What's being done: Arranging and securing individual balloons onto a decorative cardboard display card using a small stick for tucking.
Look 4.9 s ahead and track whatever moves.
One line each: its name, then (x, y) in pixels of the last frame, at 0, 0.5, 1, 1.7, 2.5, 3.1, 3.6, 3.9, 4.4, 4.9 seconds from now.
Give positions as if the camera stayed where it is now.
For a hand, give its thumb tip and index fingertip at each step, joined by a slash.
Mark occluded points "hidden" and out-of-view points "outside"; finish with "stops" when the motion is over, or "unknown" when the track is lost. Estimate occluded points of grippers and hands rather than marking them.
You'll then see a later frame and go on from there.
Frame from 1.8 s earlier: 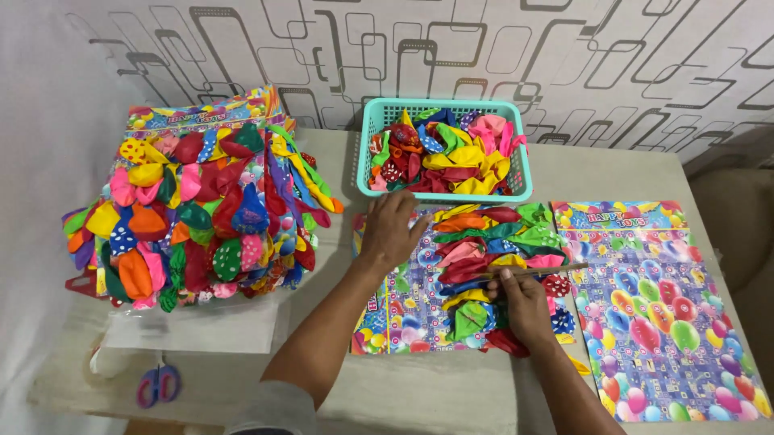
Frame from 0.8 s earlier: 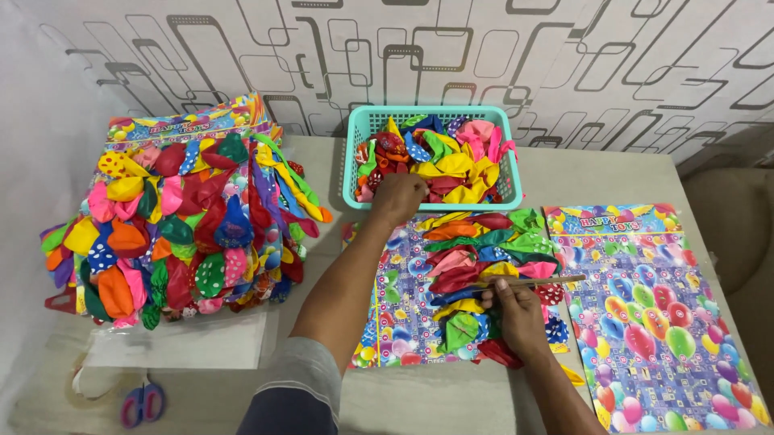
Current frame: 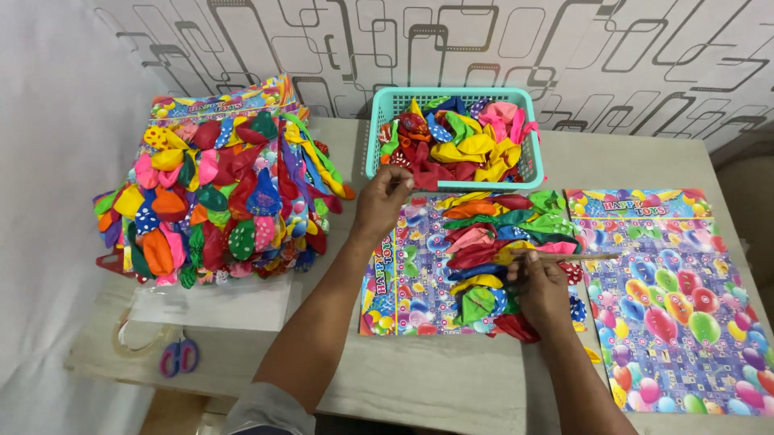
thin wooden stick: (566, 256) (475, 248) (498, 249) (510, 244) (530, 235) (511, 238) (505, 238) (503, 231) (500, 208) (477, 197)
red balloon: (416, 176) (433, 265) (436, 270) (443, 266) (461, 251) (450, 251) (443, 256) (442, 253) (448, 220) (424, 210)
left hand: (409, 183)/(411, 176) (435, 248)/(437, 241) (412, 242)/(408, 246) (407, 252)/(409, 250) (427, 252)/(427, 243) (438, 256)/(438, 252) (436, 257)/(434, 249) (435, 259)/(434, 247) (403, 216)/(401, 194) (404, 211)/(404, 205)
right hand: (534, 253)/(514, 253) (432, 271)/(442, 293) (466, 272)/(472, 295) (472, 260)/(475, 280) (486, 244)/(488, 267) (465, 238)/(457, 258) (455, 247)/(452, 249) (459, 238)/(454, 247) (459, 211)/(454, 222) (433, 202)/(432, 213)

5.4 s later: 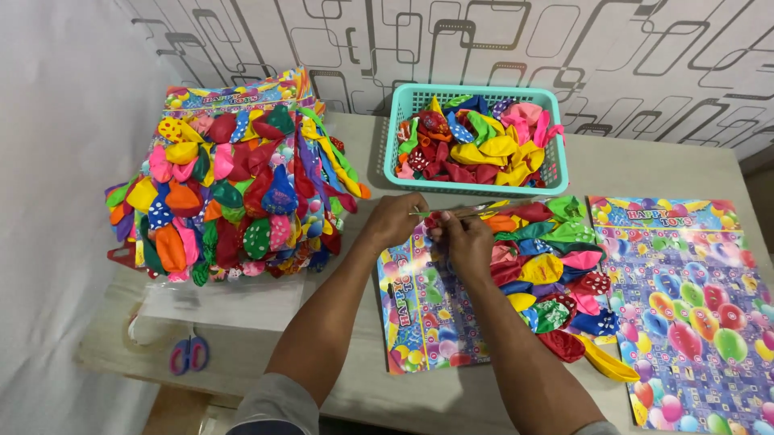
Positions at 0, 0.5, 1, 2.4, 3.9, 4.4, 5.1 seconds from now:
thin wooden stick: (472, 213) (479, 216) (490, 218) (480, 216) (473, 222) stops
right hand: (440, 212)/(435, 222) (434, 218)/(433, 223) (450, 217)/(445, 219) (442, 218)/(438, 224) (433, 218)/(432, 223) (429, 225)/(427, 221) (433, 225)/(431, 224)

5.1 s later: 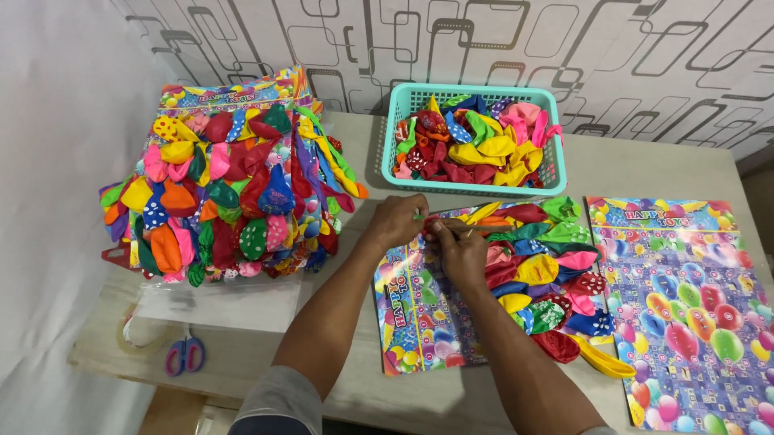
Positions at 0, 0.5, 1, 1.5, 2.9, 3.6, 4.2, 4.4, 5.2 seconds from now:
thin wooden stick: (469, 227) (472, 216) (467, 222) (463, 231) (478, 219) (481, 218) (490, 191) (484, 189) (523, 199)
red balloon: (429, 224) (426, 221) (426, 223) (421, 227) (425, 223) (424, 223) (437, 225) (441, 227) (462, 223)
right hand: (431, 225)/(429, 223) (427, 216)/(428, 221) (421, 219)/(430, 227) (417, 222)/(421, 222) (425, 219)/(426, 234) (435, 221)/(435, 239) (449, 214)/(455, 224) (447, 217)/(453, 222) (477, 215)/(482, 224)

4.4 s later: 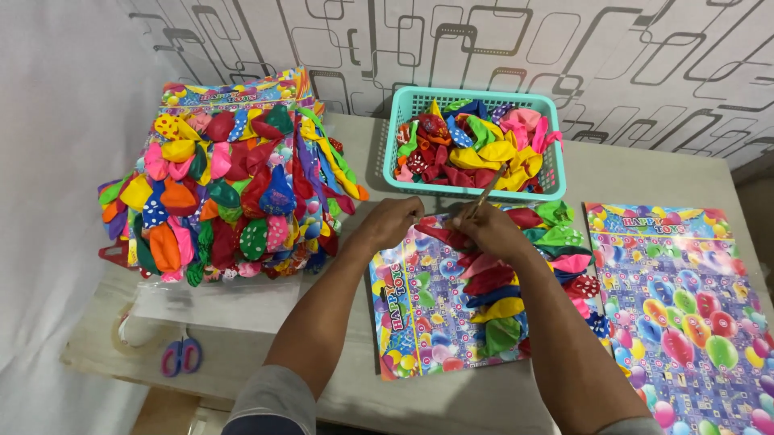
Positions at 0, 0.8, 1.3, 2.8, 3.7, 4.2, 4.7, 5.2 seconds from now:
thin wooden stick: (485, 193) (523, 205) (546, 219) (516, 240) (522, 227) (537, 230) (540, 233) (562, 234)
display card partly filled with balloons: (480, 289) (495, 290) stops
red balloon: (443, 231) (464, 227) (471, 240) (468, 230) stops
light pink balloon: (404, 174) (404, 174) (404, 174) (407, 174) (454, 241) (456, 233) (461, 237) (480, 241)
left hand: (412, 216)/(417, 219) (424, 236)/(419, 211) (421, 240)/(413, 217) (418, 178)/(406, 175) (434, 240)/(434, 238) (431, 219)/(431, 221) (427, 225)/(430, 216) (447, 237)/(449, 234)
right hand: (448, 221)/(453, 226) (478, 219)/(482, 229) (503, 216)/(498, 218) (471, 245)/(471, 267) (476, 232)/(473, 255) (492, 233)/(490, 250) (487, 239)/(483, 256) (508, 228)/(501, 239)

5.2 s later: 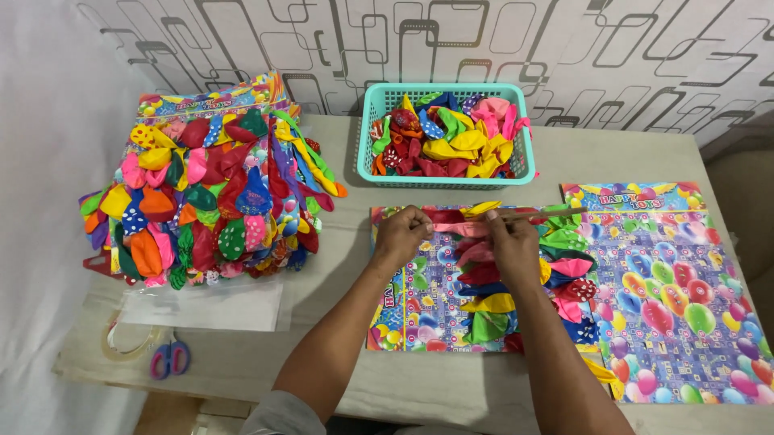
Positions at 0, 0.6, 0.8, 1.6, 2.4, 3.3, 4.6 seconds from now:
thin wooden stick: (537, 214) (501, 218) (498, 217) (501, 218) (501, 218) (474, 217) (469, 219)
light pink balloon: (460, 228) (443, 227) (440, 227) (443, 234) (445, 232) (427, 226) (424, 224)
left hand: (429, 227)/(430, 224) (436, 228)/(431, 212) (435, 230)/(432, 210) (435, 233)/(435, 214) (426, 225)/(426, 215) (407, 215)/(410, 210) (407, 208)/(407, 204)
right hand: (484, 212)/(480, 224) (458, 209)/(449, 238) (454, 208)/(449, 238) (462, 218)/(453, 223) (461, 216)/(453, 231) (432, 219)/(434, 230) (428, 221)/(426, 221)

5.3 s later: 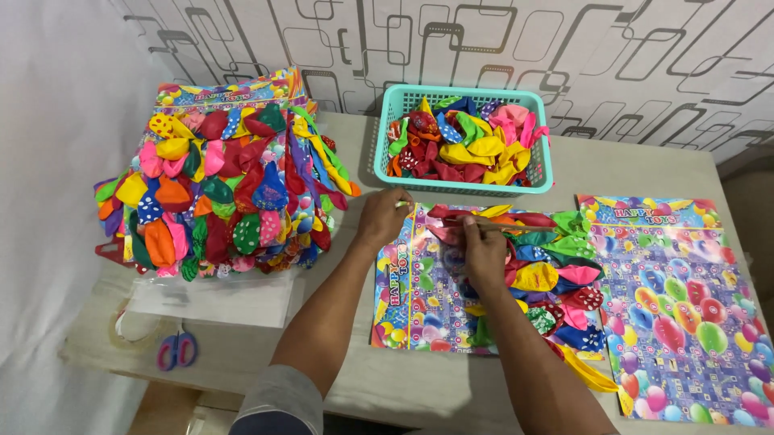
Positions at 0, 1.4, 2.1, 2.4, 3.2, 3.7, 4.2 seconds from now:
thin wooden stick: (508, 226) (524, 224) (510, 228) (515, 226) (487, 238) (490, 240) (499, 236)
light green balloon: (399, 138) (399, 138) (399, 138) (401, 129) (422, 242) (442, 255) (437, 254)
left hand: (411, 208)/(412, 203) (404, 226)/(397, 214) (411, 161)/(406, 154) (420, 151)/(410, 145) (419, 234)/(418, 221) (433, 257)/(438, 234) (416, 247)/(414, 242)
right hand: (463, 218)/(452, 220) (489, 220)/(474, 224) (468, 224)/(462, 239) (471, 224)/(464, 237) (449, 243)/(442, 249) (458, 253)/(451, 260) (462, 249)/(457, 259)

